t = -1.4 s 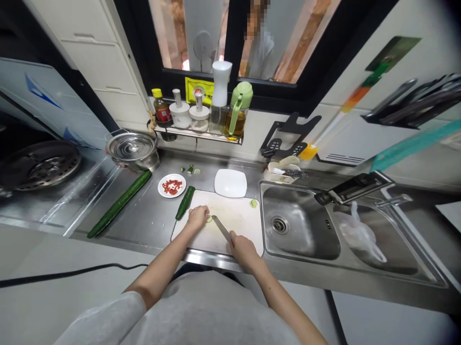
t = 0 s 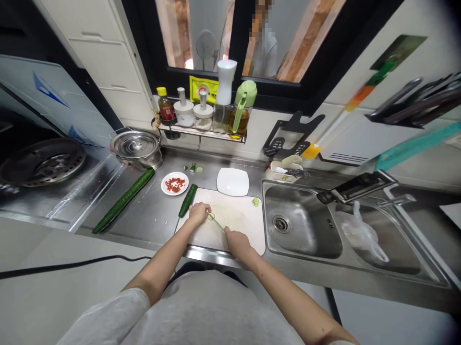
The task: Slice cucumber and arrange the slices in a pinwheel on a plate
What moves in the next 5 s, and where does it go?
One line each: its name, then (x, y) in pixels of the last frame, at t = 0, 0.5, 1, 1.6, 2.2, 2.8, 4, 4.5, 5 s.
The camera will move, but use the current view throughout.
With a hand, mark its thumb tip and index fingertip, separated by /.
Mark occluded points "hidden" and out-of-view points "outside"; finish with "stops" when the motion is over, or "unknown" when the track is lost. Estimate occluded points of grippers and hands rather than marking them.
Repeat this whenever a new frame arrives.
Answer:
black-handled kitchen knife: (223, 230) (228, 236) (231, 239) (230, 239) (229, 237) (233, 234) (262, 229) stops
white square plate: (233, 181) (233, 181) (233, 181) (233, 181) (233, 181) (233, 181) (233, 181) (235, 183) (233, 197)
thin cucumber slice: (211, 217) (211, 217) (212, 217) (212, 218) (194, 221) stops
left hand: (207, 212)/(210, 212) (207, 212)/(210, 212) (209, 214)/(211, 214) (208, 215)/(211, 216) (193, 220)/(195, 219) (190, 218)/(193, 217) (209, 220)/(210, 219) (208, 221)/(207, 221) (197, 225)/(196, 225)
right hand: (233, 238)/(227, 232) (241, 248)/(234, 241) (239, 248)/(236, 244) (238, 246)/(236, 242) (238, 245)/(237, 242) (240, 241)/(239, 237) (259, 204)/(261, 201) (246, 183)/(248, 185) (246, 194)/(246, 199)

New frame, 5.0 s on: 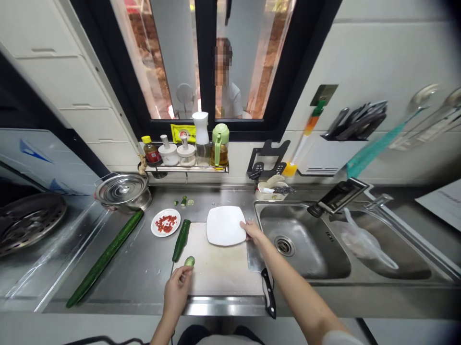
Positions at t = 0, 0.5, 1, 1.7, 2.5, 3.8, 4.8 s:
white square plate: (226, 226) (223, 257) stops
thin cucumber slice: (189, 262) (189, 262) (189, 262) (189, 262) (188, 261) (221, 262) (219, 258)
left hand: (191, 269)/(190, 268) (185, 266)/(185, 261) (183, 267)/(184, 262) (186, 265)/(184, 261) (185, 265)/(185, 261) (221, 268)/(221, 260) (220, 256)/(215, 249)
right hand: (238, 221)/(239, 226) (238, 251)/(238, 257) (237, 256)/(239, 257) (242, 255)/(246, 245) (239, 262)/(238, 255) (223, 265)/(222, 267) (223, 259)/(223, 262)

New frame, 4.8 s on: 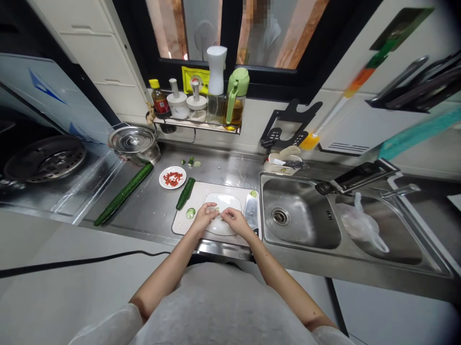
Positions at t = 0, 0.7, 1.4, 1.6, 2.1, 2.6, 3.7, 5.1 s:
thin cucumber slice: (219, 213) (221, 202) (222, 199) (221, 197) stops
left hand: (220, 211)/(216, 205) (219, 202)/(222, 196) (220, 199)/(223, 193) (220, 198)/(222, 194) (221, 198)/(222, 194) (221, 197)/(222, 193) (218, 194)/(219, 189) (189, 214)/(187, 213)
right hand: (222, 214)/(222, 216) (224, 206)/(223, 208) (226, 201)/(228, 202) (224, 204)/(224, 204) (222, 204)/(223, 204) (222, 204)/(224, 204) (226, 206)/(225, 203) (234, 217)/(231, 216)

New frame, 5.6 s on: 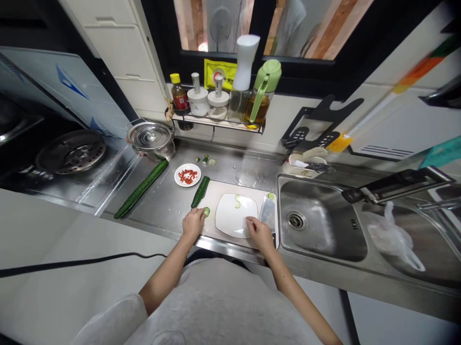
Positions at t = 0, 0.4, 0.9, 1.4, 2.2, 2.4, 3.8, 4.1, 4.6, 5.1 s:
thin cucumber slice: (206, 212) (206, 212) (206, 212) (217, 213) (227, 209) (226, 207) (234, 206) (237, 202) stops
left hand: (204, 214)/(205, 211) (202, 214)/(203, 213) (203, 215)/(204, 216) (216, 212)/(213, 210) (225, 208)/(224, 204) (227, 208)/(222, 200) (233, 208)/(232, 201) (235, 203)/(234, 200) stops
right hand: (249, 221)/(246, 219) (247, 221)/(244, 220) (238, 222)/(234, 221) (222, 212)/(220, 209) (231, 209)/(230, 212) (232, 210)/(232, 213) (236, 208)/(239, 211) (241, 202)/(241, 203) (242, 200)/(242, 200) (242, 199)/(241, 198)

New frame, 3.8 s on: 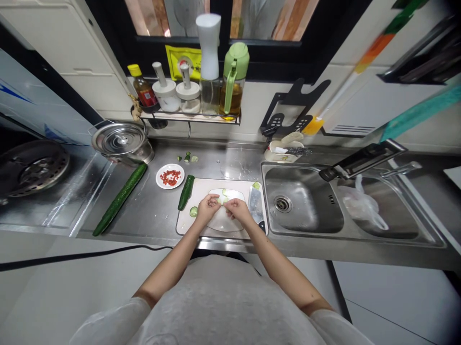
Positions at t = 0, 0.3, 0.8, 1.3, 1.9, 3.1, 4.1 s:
left hand: (220, 203)/(219, 197) (222, 198)/(221, 195) (222, 195)/(222, 193) (221, 195)/(221, 193) (224, 194)/(222, 194) (220, 190)/(219, 190) (192, 214)/(190, 211)
right hand: (224, 203)/(227, 205) (228, 196)/(228, 196) (229, 193)/(229, 193) (229, 192)/(228, 192) (232, 196)/(235, 196) (237, 190)/(239, 192) (249, 211)/(248, 213)

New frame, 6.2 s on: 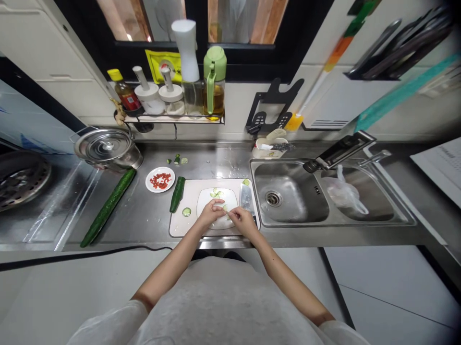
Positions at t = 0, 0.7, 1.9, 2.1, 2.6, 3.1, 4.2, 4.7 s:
left hand: (228, 211)/(224, 203) (227, 205)/(229, 198) (227, 204)/(229, 200) (227, 204)/(229, 200) (227, 204)/(229, 200) (227, 204)/(229, 200) (177, 210)/(177, 207) (186, 211)/(183, 210)
right hand: (230, 212)/(229, 217) (232, 207)/(233, 208) (232, 209)/(232, 209) (232, 210)/(233, 209) (233, 210)/(233, 209) (232, 211)/(233, 210) (258, 207)/(256, 207) (245, 208)/(244, 207)

